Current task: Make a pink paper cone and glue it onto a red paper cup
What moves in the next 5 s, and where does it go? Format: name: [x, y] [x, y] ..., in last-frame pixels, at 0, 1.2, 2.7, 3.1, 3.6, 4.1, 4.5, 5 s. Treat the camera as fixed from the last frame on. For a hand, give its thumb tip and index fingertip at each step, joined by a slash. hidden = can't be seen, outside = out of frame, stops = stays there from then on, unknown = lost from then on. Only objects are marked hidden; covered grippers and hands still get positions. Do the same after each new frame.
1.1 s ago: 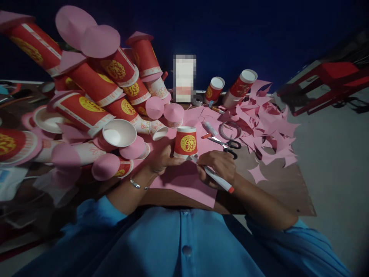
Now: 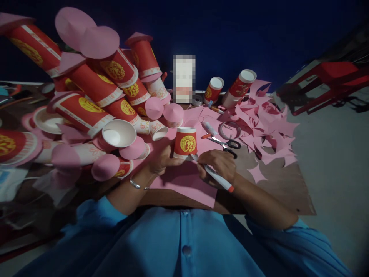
white marker with red end: [216, 177] [217, 176] [216, 177] [215, 168] [215, 172] [216, 178] [215, 177] [217, 175]
left hand: [186, 162]/[193, 144] [186, 161]/[192, 143] [187, 160]/[191, 140] [183, 155]/[187, 138] [184, 157]/[187, 137] stops
right hand: [198, 164]/[197, 164] [200, 162]/[199, 163] [198, 164]/[197, 166] [199, 160]/[200, 154] [197, 164]/[196, 159] [196, 168]/[195, 165] [196, 168]/[195, 168] [199, 163]/[198, 163]

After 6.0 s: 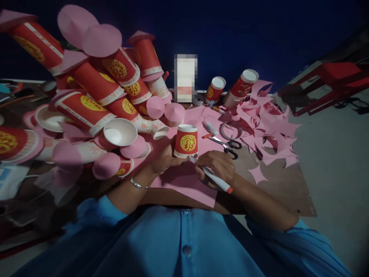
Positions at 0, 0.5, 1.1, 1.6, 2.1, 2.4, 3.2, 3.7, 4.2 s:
white marker with red end: [215, 178] [220, 180] [219, 155] [220, 170] [216, 179] stops
right hand: [195, 167]/[196, 169] [199, 169]/[197, 168] [205, 150]/[203, 143] [203, 161]/[199, 159] [198, 167]/[196, 167] [197, 166]/[196, 166] [197, 165]/[196, 165] [199, 166]/[197, 168] [197, 166]/[196, 166]

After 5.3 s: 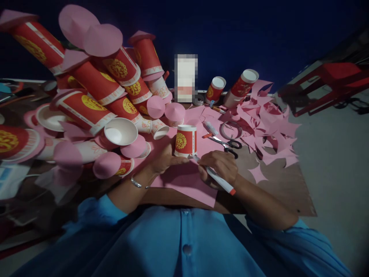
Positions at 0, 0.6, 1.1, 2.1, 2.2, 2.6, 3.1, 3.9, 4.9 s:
white marker with red end: [217, 178] [215, 178] [214, 177] [216, 174] [215, 174] [216, 176] [216, 174] [215, 177] [215, 167]
right hand: [198, 166]/[197, 166] [194, 165]/[196, 167] [195, 164]/[195, 165] [198, 161]/[197, 162] [198, 161]/[198, 162] [198, 162]/[198, 164] [199, 160]/[199, 162] [197, 163]/[196, 165] [199, 160]/[198, 155]

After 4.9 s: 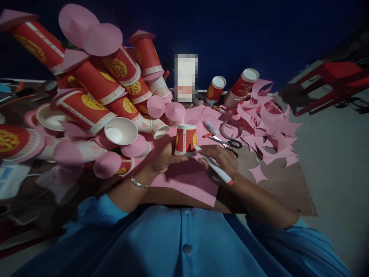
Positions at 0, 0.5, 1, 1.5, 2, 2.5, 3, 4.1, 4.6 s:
white marker with red end: [216, 167] [215, 178] [216, 178] [212, 178] [216, 181] [210, 179] [219, 168] [219, 177] [215, 175]
right hand: [200, 160]/[198, 155] [195, 169]/[194, 168] [195, 169]/[194, 168] [193, 168]/[193, 168] [197, 169]/[197, 171] [193, 167]/[193, 168] [201, 159]/[200, 156] [200, 165]/[199, 165] [198, 164]/[196, 163]

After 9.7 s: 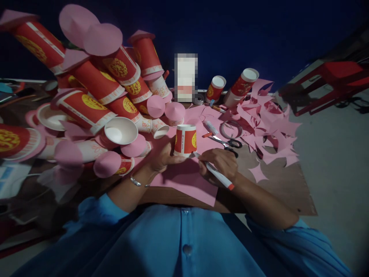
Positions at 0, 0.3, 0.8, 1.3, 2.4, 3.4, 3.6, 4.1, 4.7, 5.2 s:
white marker with red end: [216, 174] [216, 175] [218, 179] [215, 168] [213, 177] [214, 178] [213, 178] [210, 177] [219, 155] [215, 164]
left hand: [186, 161]/[191, 140] [186, 160]/[191, 139] [187, 160]/[191, 138] [184, 154]/[188, 137] [189, 159]/[191, 136] [188, 161]/[190, 139] [187, 160]/[190, 140] [191, 163]/[192, 140] [187, 158]/[190, 134] [188, 158]/[191, 136]
right hand: [199, 161]/[198, 162] [198, 162]/[198, 163] [198, 165]/[197, 166] [200, 160]/[197, 155] [194, 167]/[193, 166] [195, 166]/[194, 168] [195, 166]/[194, 168] [193, 166]/[192, 166] [205, 151]/[205, 144] [199, 158]/[198, 150]

